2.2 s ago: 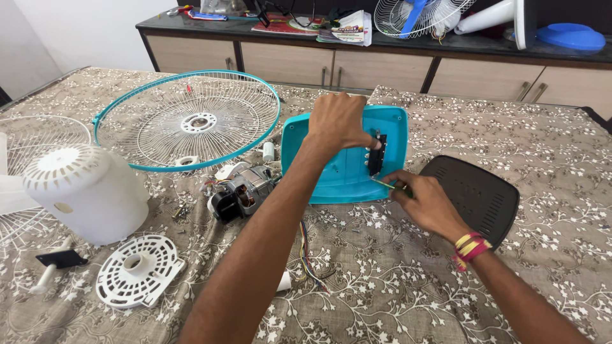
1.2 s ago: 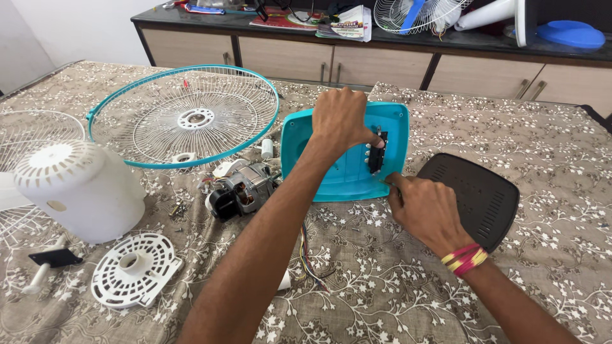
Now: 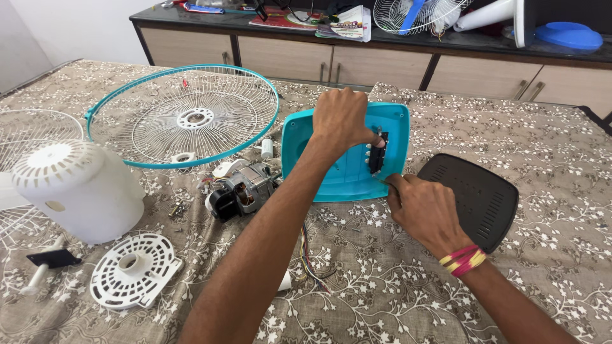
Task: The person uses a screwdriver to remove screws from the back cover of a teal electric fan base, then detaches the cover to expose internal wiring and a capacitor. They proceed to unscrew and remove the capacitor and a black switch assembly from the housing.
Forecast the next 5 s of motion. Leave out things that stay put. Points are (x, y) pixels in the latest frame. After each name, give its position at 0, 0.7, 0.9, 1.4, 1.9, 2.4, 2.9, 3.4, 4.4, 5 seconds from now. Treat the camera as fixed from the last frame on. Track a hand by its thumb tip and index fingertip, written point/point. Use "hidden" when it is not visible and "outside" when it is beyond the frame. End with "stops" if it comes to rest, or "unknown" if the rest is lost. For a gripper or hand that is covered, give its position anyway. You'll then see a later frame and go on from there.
green-handled screwdriver: (389, 185) (384, 184) (382, 183) (382, 183) (383, 183) (385, 183) (384, 181) (382, 182) (385, 182) (368, 204)
right hand: (390, 190)/(390, 182) (394, 199)/(392, 184) (398, 200)/(386, 178) (385, 193)/(387, 169) (399, 194)/(387, 178) (388, 185)/(396, 182) (376, 190)/(389, 174) (391, 193)/(384, 183) (387, 187)/(392, 175) (395, 203)/(388, 191)

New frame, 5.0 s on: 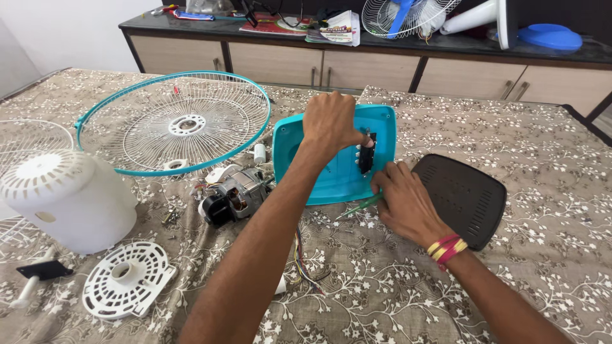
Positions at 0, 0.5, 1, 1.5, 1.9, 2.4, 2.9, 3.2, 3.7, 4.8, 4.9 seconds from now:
green-handled screwdriver: (361, 205) (373, 229) stops
left hand: (369, 149)/(341, 124) (370, 148)/(342, 123) (369, 148)/(339, 126) (368, 148)/(340, 125) (368, 149)/(338, 126) (367, 149)/(338, 126) (369, 150)/(338, 126) (375, 144)/(351, 89) (365, 172)/(353, 160) (370, 166)/(361, 154) (373, 168)/(365, 155)
right hand: (388, 204)/(380, 191) (369, 183)/(376, 184) (368, 179)/(369, 175) (366, 180)/(365, 176) (362, 180)/(373, 174) (368, 183)/(368, 177) (369, 183)/(366, 179) (358, 196)/(352, 193) (350, 232)/(344, 226) (379, 155)/(380, 153) (382, 154)/(383, 154)

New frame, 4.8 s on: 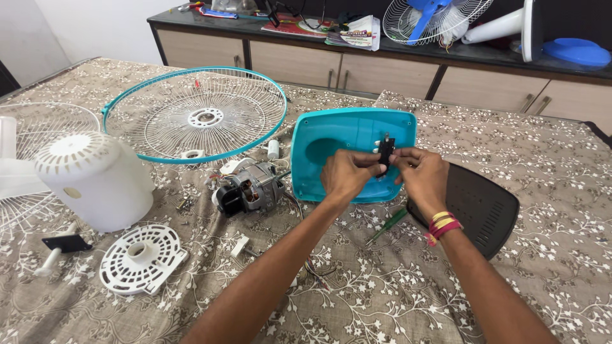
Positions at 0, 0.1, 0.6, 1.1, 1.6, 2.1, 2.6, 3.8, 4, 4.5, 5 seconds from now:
black switch assembly with white buttons: (385, 155) (388, 155) (392, 155) (392, 161) (392, 152) (372, 169) (354, 158) (344, 163) (345, 164) (344, 163) (345, 169)
left hand: (384, 168)/(376, 156) (387, 170)/(379, 157) (383, 176)/(384, 156) (378, 172)/(384, 166) (373, 152)/(380, 156) (362, 159)/(357, 144) (342, 158)/(343, 144) (348, 167)/(339, 147) (348, 168)/(339, 147) (353, 181)/(341, 143) (353, 179)/(343, 146)
right hand: (393, 158)/(395, 156) (396, 157)/(397, 157) (401, 156)/(402, 155) (400, 166)/(403, 162) (402, 163)/(401, 150) (384, 165)/(382, 148) (365, 169)/(360, 154) (349, 181)/(352, 158) (352, 184)/(354, 159) (351, 182)/(355, 162) (352, 194)/(353, 160)

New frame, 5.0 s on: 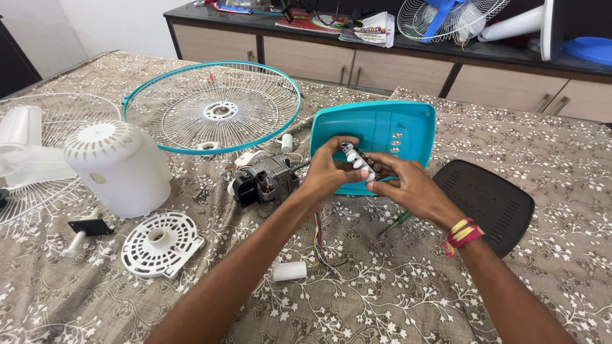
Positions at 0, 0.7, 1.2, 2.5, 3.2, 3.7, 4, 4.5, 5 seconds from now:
black switch assembly with white buttons: (360, 162) (359, 162) (352, 187) (369, 167) (367, 167) (366, 167) (365, 164) (362, 170) (358, 168)
left hand: (367, 173)/(358, 140) (358, 156)/(357, 146) (361, 161)/(358, 155) (366, 175)/(364, 152) (364, 174)/(359, 150) (362, 172)/(359, 149) (368, 175)/(360, 150) (362, 169)/(357, 153) (365, 171)/(358, 150)
right hand: (366, 187)/(368, 155) (366, 177)/(366, 160) (358, 184)/(357, 164) (374, 175)/(369, 160) (376, 181)/(368, 156) (370, 174)/(365, 156) (375, 169)/(367, 157) (365, 178)/(360, 156) (364, 175)/(360, 156)

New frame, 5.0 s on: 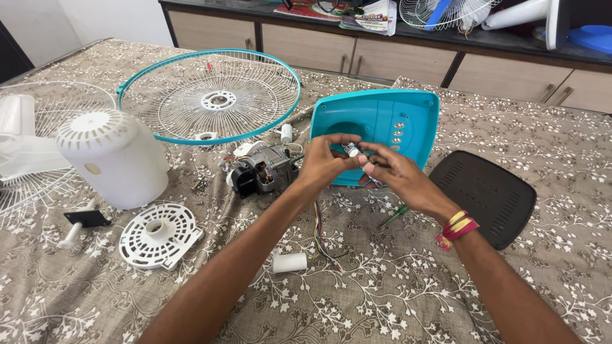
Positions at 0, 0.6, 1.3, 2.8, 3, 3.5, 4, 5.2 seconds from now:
teal plastic fan base with neck: (375, 137) (375, 137) (375, 137) (369, 136) (370, 137) (371, 138) (387, 137) (391, 139)
black switch assembly with white buttons: (360, 158) (364, 165) (363, 167) (306, 188) (304, 193) (296, 193) stops
left hand: (367, 160)/(360, 139) (359, 151)/(358, 143) (355, 149)/(347, 166) (320, 110)/(314, 114) (319, 111)/(314, 112) (317, 126)/(304, 105) (330, 147)/(331, 96) (340, 210)/(365, 178)
right hand: (366, 165)/(362, 145) (369, 161)/(360, 150) (369, 173)/(366, 167) (314, 195)/(320, 182) (312, 204)/(319, 189) (426, 118)/(444, 101) (425, 146)/(441, 125) (420, 130)/(425, 139)

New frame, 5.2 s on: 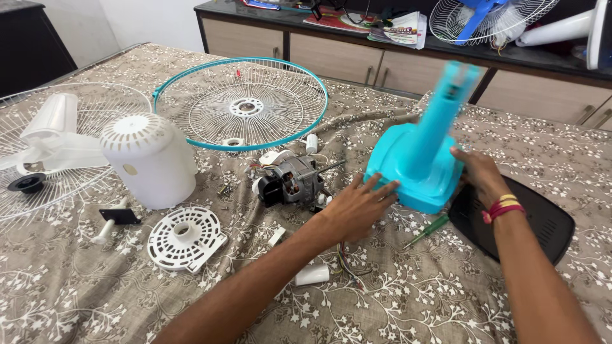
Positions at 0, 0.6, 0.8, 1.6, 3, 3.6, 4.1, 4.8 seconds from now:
left hand: (366, 225)/(395, 195) (384, 211)/(381, 182) (388, 200)/(385, 163) (373, 220)/(379, 185) (369, 204)/(374, 182) (369, 206)/(374, 183) (369, 209)/(375, 177) (367, 213)/(379, 174)
right hand: (452, 149)/(457, 157) (428, 158)/(432, 120) (418, 141)/(437, 119) (412, 112)/(454, 106) (397, 301)/(376, 308) (438, 136)/(437, 127) (415, 151)/(441, 116) (411, 142)/(435, 123)

